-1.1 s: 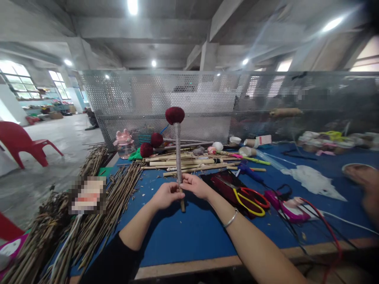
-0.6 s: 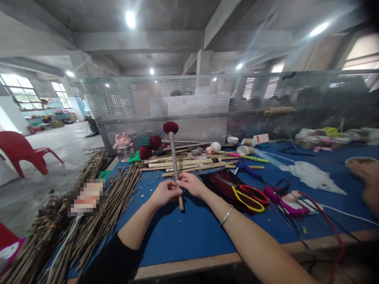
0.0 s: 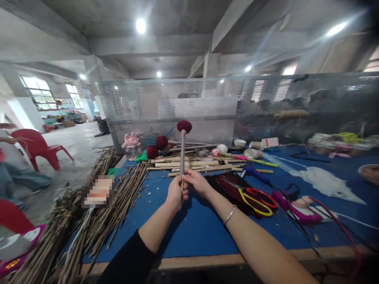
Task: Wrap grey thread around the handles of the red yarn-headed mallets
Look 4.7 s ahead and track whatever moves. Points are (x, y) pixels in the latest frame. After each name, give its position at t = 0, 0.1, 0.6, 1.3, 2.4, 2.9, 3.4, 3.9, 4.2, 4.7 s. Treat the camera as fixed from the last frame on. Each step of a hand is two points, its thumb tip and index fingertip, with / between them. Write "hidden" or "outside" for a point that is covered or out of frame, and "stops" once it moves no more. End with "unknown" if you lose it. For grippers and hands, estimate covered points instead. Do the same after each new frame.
red yarn-headed mallet with grey-wrapped handle: (183, 156) (182, 155) (187, 153) (200, 149) (190, 155) (191, 159) (180, 146) (185, 159) (189, 159) (188, 156)
left hand: (184, 177)/(184, 181) (183, 176)/(183, 182) (183, 176)/(183, 180) (189, 185)/(186, 182) (194, 185)/(193, 186) (194, 188)/(193, 189) (191, 183)/(189, 180) (194, 189)/(189, 185) (195, 185)/(196, 184) (195, 189)/(192, 186)
right hand: (182, 177)/(180, 176) (182, 177)/(180, 175) (182, 178)/(186, 179) (185, 178)/(186, 177) (190, 178)/(187, 179) (188, 181)/(187, 181) (184, 177)/(184, 176) (184, 178)/(184, 178) (190, 181)/(187, 179) (187, 180)/(186, 180)

